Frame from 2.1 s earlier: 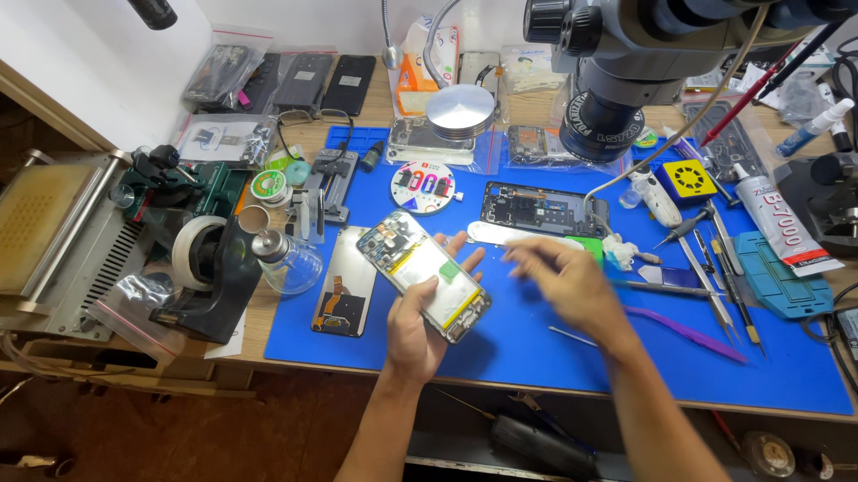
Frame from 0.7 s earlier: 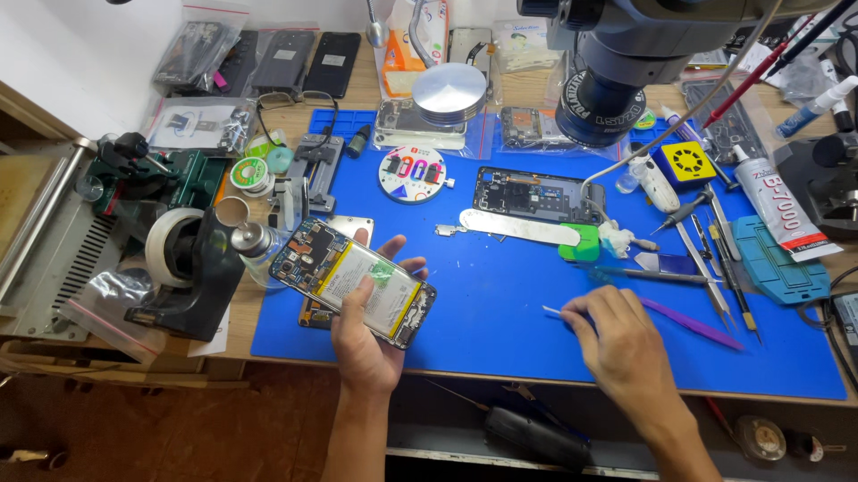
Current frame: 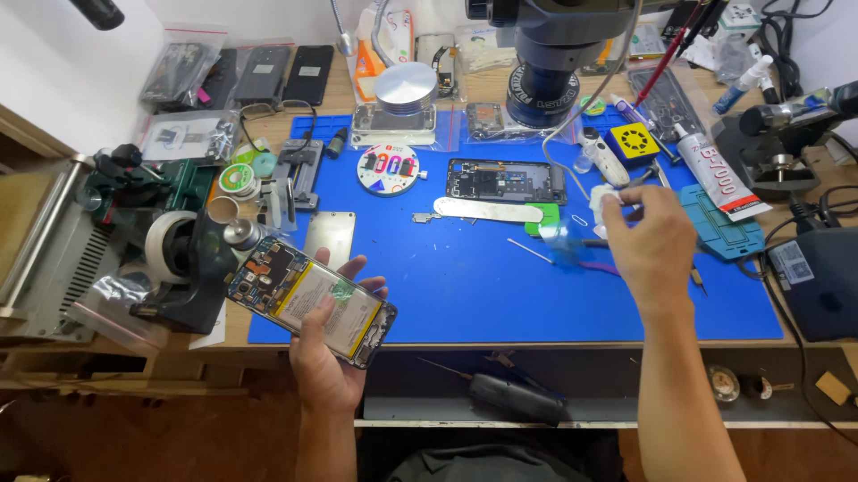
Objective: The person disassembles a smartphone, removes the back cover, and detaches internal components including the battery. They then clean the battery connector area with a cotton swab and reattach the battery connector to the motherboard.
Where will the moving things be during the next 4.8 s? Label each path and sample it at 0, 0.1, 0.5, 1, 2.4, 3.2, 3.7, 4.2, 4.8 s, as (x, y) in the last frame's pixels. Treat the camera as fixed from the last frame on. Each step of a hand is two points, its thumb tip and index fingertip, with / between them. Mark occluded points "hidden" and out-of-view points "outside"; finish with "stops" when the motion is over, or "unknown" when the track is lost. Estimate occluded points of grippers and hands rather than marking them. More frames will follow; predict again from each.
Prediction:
opened smartphone body with battery: (312, 300) (303, 300) (279, 271) (291, 268) (419, 266) (446, 269) (463, 267) (445, 267) (439, 263)
crumpled white tissue: (602, 208) (583, 218) (393, 348) (469, 239) (522, 254) stops
left hand: (331, 307)/(325, 260) (322, 303)/(316, 260) (299, 274)/(293, 230) (310, 268)/(304, 225) (435, 266)/(439, 237) (464, 273)/(475, 237) (451, 279)/(474, 237) (434, 283)/(454, 236) (420, 278)/(450, 232)
right hand: (608, 206)/(622, 207) (590, 231)/(601, 229) (416, 363)/(408, 360) (483, 260)/(474, 244) (539, 269)/(537, 260) (488, 282)/(473, 291) (494, 276)/(470, 278) (475, 264)/(462, 258) (466, 265)/(453, 239)

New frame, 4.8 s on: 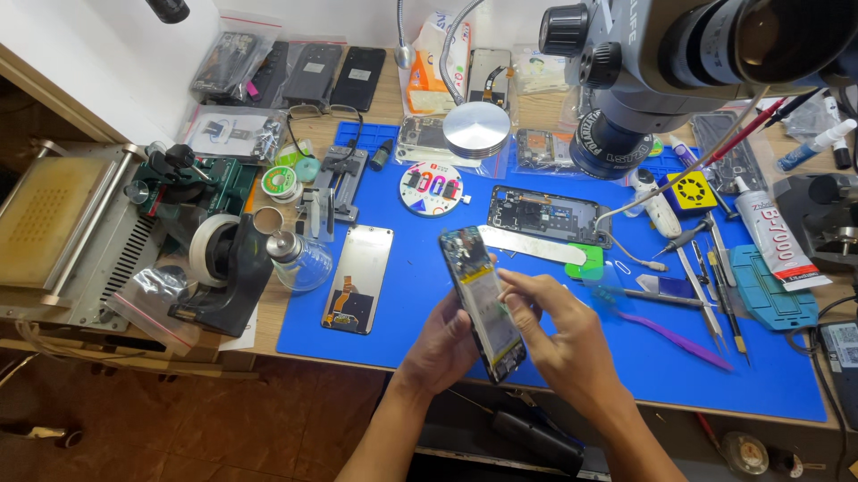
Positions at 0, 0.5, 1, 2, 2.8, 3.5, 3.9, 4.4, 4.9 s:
opened smartphone body with battery: (483, 304) (437, 312) (450, 320) (395, 324) (475, 317) (495, 301) (489, 312) (486, 313) (499, 317)
crumpled white tissue: (568, 304) (568, 304) (568, 303) (588, 281) (643, 271) stops
left hand: (465, 321)/(495, 269) (433, 347)/(427, 276) (449, 357)/(437, 288) (390, 366)/(382, 287) (477, 360)/(480, 320) (484, 376)/(490, 340) (461, 370)/(477, 340) (474, 291)/(483, 261) (469, 294)/(482, 278)
right hand: (511, 311)/(500, 281) (584, 309)/(590, 295) (571, 327)/(572, 306) (599, 309)/(603, 282) (488, 372)/(497, 327) (500, 349)/(502, 285) (494, 361)/(491, 289) (487, 341)/(499, 298) (541, 232)/(546, 227)

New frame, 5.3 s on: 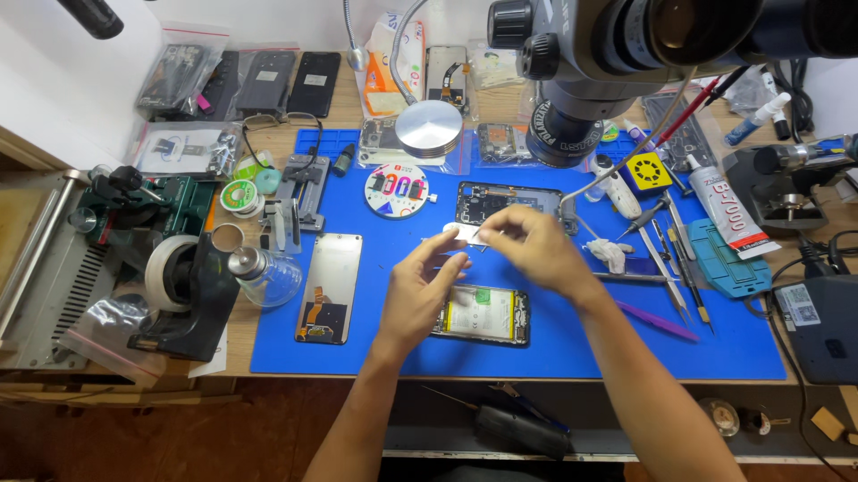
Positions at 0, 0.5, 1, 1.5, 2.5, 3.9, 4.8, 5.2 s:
crumpled white tissue: (607, 254) (610, 253) (713, 244) stops
translucent blue plastic film: (580, 280) (580, 280) (575, 280) (611, 277) (686, 271) stops
small dark circuit board: hidden hidden hidden hidden (508, 253) (484, 259) (495, 263) (491, 275)
tiny black phone component: (477, 234) (456, 257) (468, 272) (464, 274) (466, 273) (477, 280) (487, 284) hidden
left hand: (465, 265)/(464, 239) (454, 266)/(456, 256) (467, 276)/(468, 267) (462, 285)/(461, 273) (462, 284)/(465, 278) (477, 290)/(471, 270) (491, 294)/(487, 282) (482, 294)/(482, 283)
right hand: (484, 243)/(482, 238) (604, 264)/(619, 249) (574, 278)/(592, 271) (569, 270)/(562, 261) (520, 267)/(513, 260) (495, 288)/(487, 273) (506, 286)/(498, 280) (506, 302)/(505, 278)

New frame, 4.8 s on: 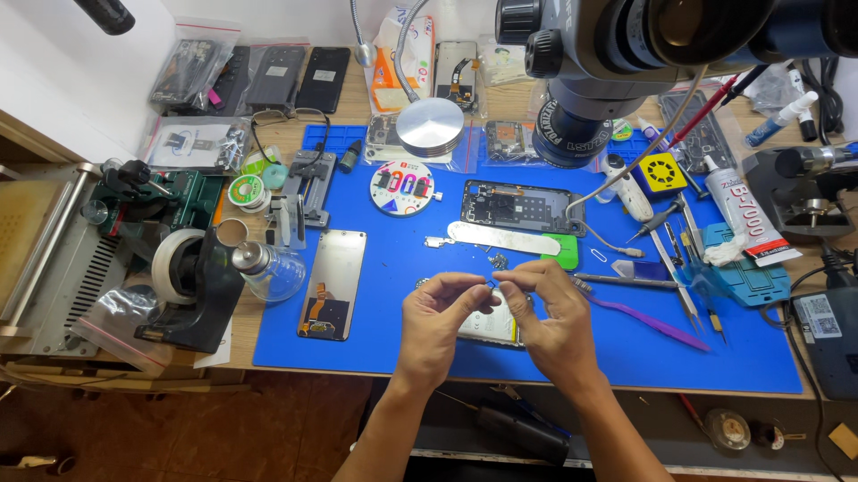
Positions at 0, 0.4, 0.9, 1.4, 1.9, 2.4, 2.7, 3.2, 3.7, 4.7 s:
small dark circuit board: (497, 265) (494, 277) (490, 285) (493, 283) (493, 287) (496, 288) (498, 289) (504, 293) (498, 300) (495, 292)
left hand: (492, 297)/(489, 283) (483, 296)/(484, 285) (482, 294)/(477, 287) (489, 302)/(478, 270) (488, 301)/(483, 278) (495, 301)/(494, 278) (493, 300)/(501, 290) (500, 298)/(509, 287) (490, 309)/(491, 295) (479, 300)/(473, 287)
right hand: (507, 288)/(500, 282) (507, 304)/(507, 280) (507, 311)/(504, 290) (496, 312)/(505, 290) (497, 318)/(503, 292) (498, 321)/(506, 298) (501, 322)/(509, 299) (507, 323)/(512, 305) (511, 322)/(510, 309) (500, 318)/(506, 301)

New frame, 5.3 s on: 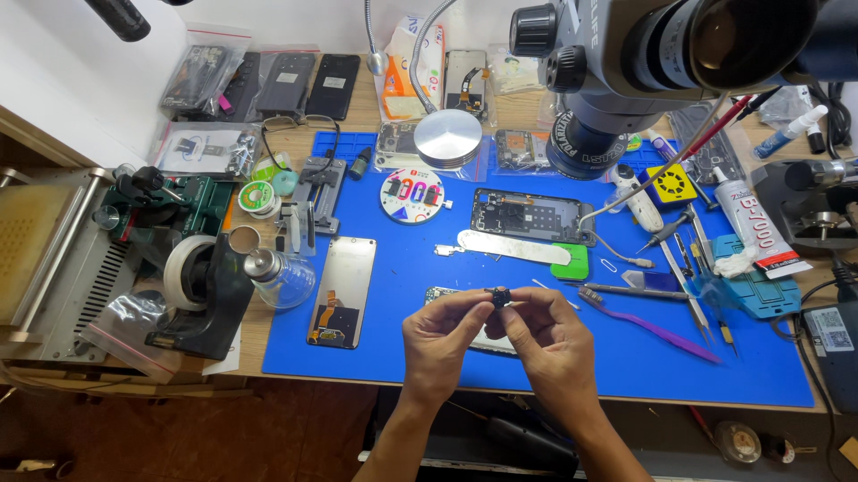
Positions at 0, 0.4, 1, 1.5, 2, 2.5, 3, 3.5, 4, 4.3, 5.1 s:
small dark circuit board: (500, 299) (497, 303) (499, 309) (472, 306) (452, 294) (466, 291) (476, 293) (489, 297) (498, 304) (507, 312) (483, 301)
left hand: (489, 315)/(491, 303) (487, 313)/(489, 297) (498, 319)/(502, 308) (467, 304)/(470, 293) (441, 298)/(443, 289) (478, 303)/(472, 287) (486, 305)/(484, 289) (497, 311)/(498, 296) (500, 319)/(506, 306) (510, 326)/(517, 313) (485, 316)/(488, 301)
right hand: (506, 324)/(509, 305) (504, 326)/(508, 304) (505, 335)/(508, 321) (521, 302)/(514, 293) (516, 214)/(519, 214) (494, 292)/(492, 285) (495, 303)/(492, 302) (509, 303)/(511, 299) (515, 315)/(512, 314) (521, 318)/(517, 314) (567, 343)/(572, 330)

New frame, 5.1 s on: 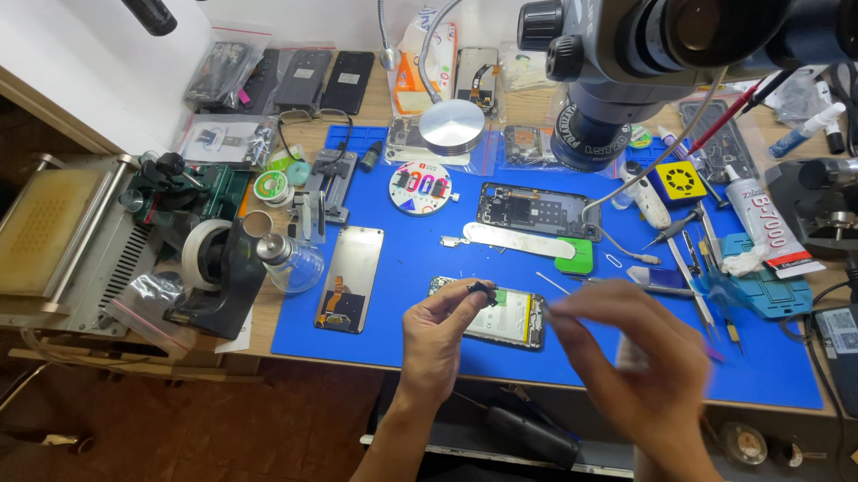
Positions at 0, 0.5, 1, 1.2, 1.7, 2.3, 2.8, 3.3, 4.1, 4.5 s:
small dark circuit board: (483, 291) (465, 282) (516, 247) (496, 240) (507, 247) (487, 247) stops
left hand: (484, 305)/(487, 291) (472, 297)/(474, 283) (463, 257)/(459, 249) (466, 245)/(456, 227) (479, 252)/(476, 240) (478, 255)/(480, 235) (474, 252)/(472, 238) (484, 257)/(478, 242) (486, 259)/(480, 242) (487, 259)/(488, 243)
right hand: (558, 328)/(563, 314) (476, 308)/(478, 297) (522, 258)/(521, 251) (509, 247)/(512, 241) (509, 260)/(518, 229) (496, 270)/(494, 260) (505, 265)/(499, 257) stops

